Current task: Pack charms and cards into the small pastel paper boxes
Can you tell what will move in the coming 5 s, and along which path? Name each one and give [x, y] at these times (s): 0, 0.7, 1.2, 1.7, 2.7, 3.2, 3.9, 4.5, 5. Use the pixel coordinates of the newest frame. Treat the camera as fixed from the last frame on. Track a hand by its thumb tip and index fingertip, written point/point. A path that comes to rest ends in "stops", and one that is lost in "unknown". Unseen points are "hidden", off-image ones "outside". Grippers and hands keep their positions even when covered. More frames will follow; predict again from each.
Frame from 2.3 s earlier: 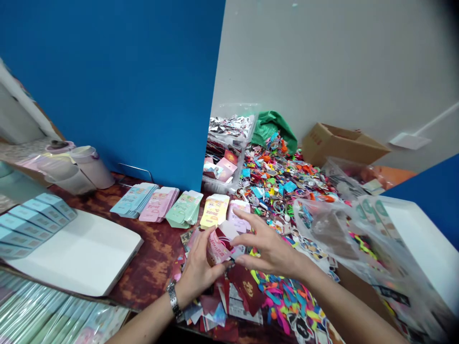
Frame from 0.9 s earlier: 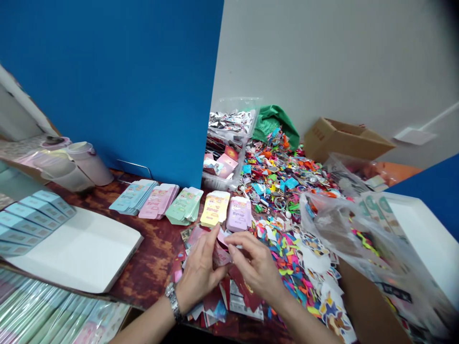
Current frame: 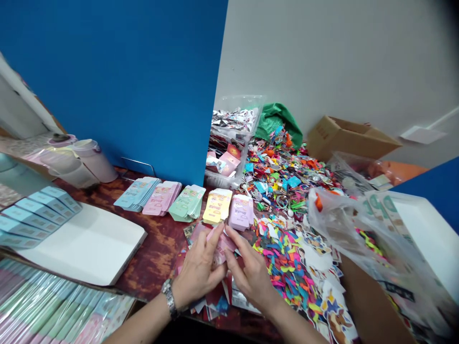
pink paper box: [222, 247] [210, 240] [212, 241] [204, 235] [206, 237] [210, 256] [203, 273] [206, 262] [212, 248]
left hand: [222, 257]/[221, 223] [203, 222]/[215, 225] [203, 226]/[213, 223] [199, 226]/[201, 218] [203, 228]/[203, 214] [210, 281]/[217, 230] [199, 306]/[219, 263] [210, 291]/[217, 246] [214, 256]/[207, 227]
right hand: [231, 252]/[229, 228] [212, 263]/[220, 232] [213, 264]/[218, 234] [224, 255]/[221, 240] [218, 257]/[213, 238] [230, 257]/[222, 257] [218, 276]/[219, 276] [230, 266]/[221, 262] [230, 253]/[222, 236]

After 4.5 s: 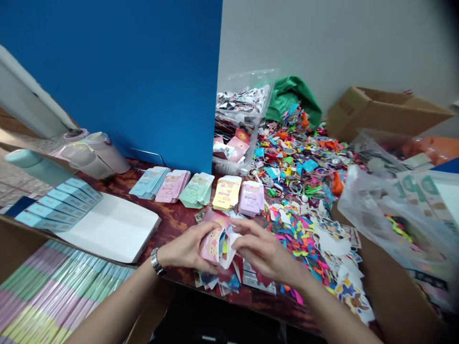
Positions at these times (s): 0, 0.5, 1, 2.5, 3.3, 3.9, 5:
pink paper box: [217, 246] [222, 232] [224, 233] [225, 234] [227, 233] [226, 232] [181, 215]
left hand: [221, 272]/[227, 231] [224, 240]/[216, 213] [221, 240]/[218, 215] [221, 244]/[222, 214] [222, 243]/[222, 214] [220, 246]/[222, 216] [197, 218]/[178, 196]
right hand: [240, 249]/[231, 246] [240, 237]/[231, 221] [232, 239]/[224, 222] [235, 231]/[224, 222] [236, 246]/[236, 225] [226, 244]/[227, 217] [225, 241]/[223, 223]

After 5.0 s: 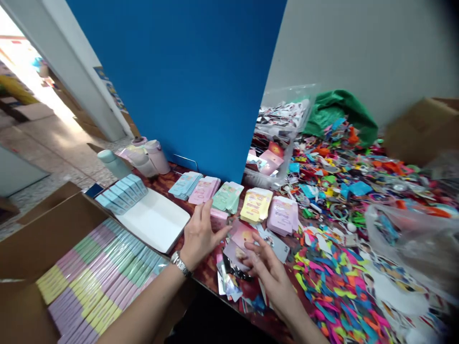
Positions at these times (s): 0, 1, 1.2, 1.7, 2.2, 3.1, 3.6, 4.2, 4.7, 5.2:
pink paper box: [217, 218] [195, 227] [189, 244] [186, 247] [185, 242] stops
pink paper box: hidden hidden hidden hidden hidden [208, 184] [225, 197] [252, 229] [251, 233] [250, 233]
left hand: [228, 224]/[214, 200] [193, 217]/[188, 222] [200, 227]/[197, 228] [202, 237]/[200, 228] [210, 190]/[206, 183] [209, 187]/[201, 180] [226, 205]/[219, 187] [244, 239]/[252, 221] [244, 241]/[250, 218] [248, 242]/[243, 207]
right hand: [255, 253]/[252, 235] [243, 261]/[242, 241] [242, 261]/[240, 241] [242, 266]/[240, 244] [240, 268]/[237, 247] [242, 269]/[238, 247] [250, 239]/[249, 217] [266, 225]/[257, 218] [259, 228]/[254, 224] [259, 246]/[258, 224]

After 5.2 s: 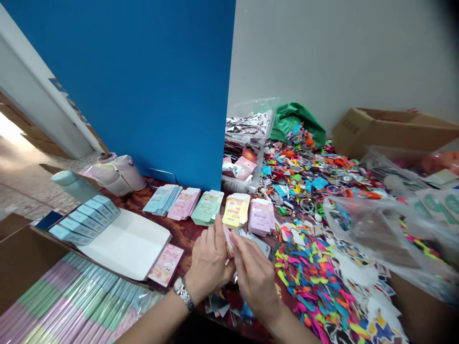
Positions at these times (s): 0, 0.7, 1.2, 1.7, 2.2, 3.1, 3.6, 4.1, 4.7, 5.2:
pink paper box: [228, 241] [215, 264] [189, 244] [196, 240] [225, 272] [259, 276] [264, 267] [277, 258] [267, 258] [263, 253]
red and gold card: hidden hidden [225, 243] [229, 248] [243, 275] [265, 273] [269, 264] [270, 258] [272, 252] [266, 248]
small purple balloon: hidden hidden hidden hidden hidden hidden hidden hidden [289, 219] [273, 254]
left hand: [229, 250]/[219, 216] [229, 279]/[201, 227] [200, 260]/[187, 226] [206, 255]/[195, 225] [233, 284]/[225, 254] [260, 288]/[253, 253] [265, 278]/[259, 245] [272, 268]/[274, 240] [269, 268]/[263, 237] [265, 265]/[258, 235]
right hand: [237, 252]/[232, 231] [233, 249]/[230, 236] [224, 257]/[232, 231] [241, 243]/[239, 236] [265, 277]/[254, 264] [299, 243]/[298, 233] [305, 255]/[304, 253] [298, 262]/[294, 263] [297, 227]/[290, 220] [292, 207]/[284, 202]

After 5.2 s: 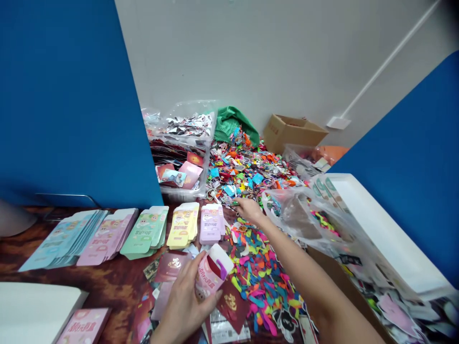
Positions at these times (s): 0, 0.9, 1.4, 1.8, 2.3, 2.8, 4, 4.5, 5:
pink paper box: [212, 272] [202, 278] [203, 288] [201, 297] [200, 299] [160, 338] outside outside outside
small dark charm: [235, 204] [212, 267] hidden hidden hidden hidden hidden hidden hidden
left hand: [214, 287]/[205, 252] [202, 285]/[196, 253] [209, 297]/[202, 263] [206, 300]/[195, 260] [205, 300]/[188, 261] [173, 340]/[161, 281] outside outside unknown
right hand: [238, 208]/[231, 204] [219, 277]/[208, 271] [220, 289]/[205, 283] [216, 290]/[205, 286] [216, 302]/[197, 287] [182, 338]/[161, 312] outside/[94, 315] outside/[90, 321] outside/[88, 324]

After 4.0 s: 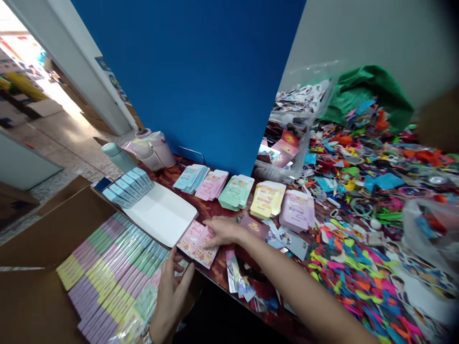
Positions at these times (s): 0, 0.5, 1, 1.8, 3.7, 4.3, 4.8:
pink paper box: [206, 249] [206, 251] [208, 254] [204, 249] [196, 241] stops
pink paper box: hidden hidden hidden hidden [216, 175] [276, 232] [286, 248]
right hand: [203, 251]/[204, 228] [205, 253]/[202, 230] [209, 258]/[203, 230] [207, 250]/[203, 227] [245, 268]/[237, 243] [282, 252]/[275, 235] [298, 250]/[290, 242]

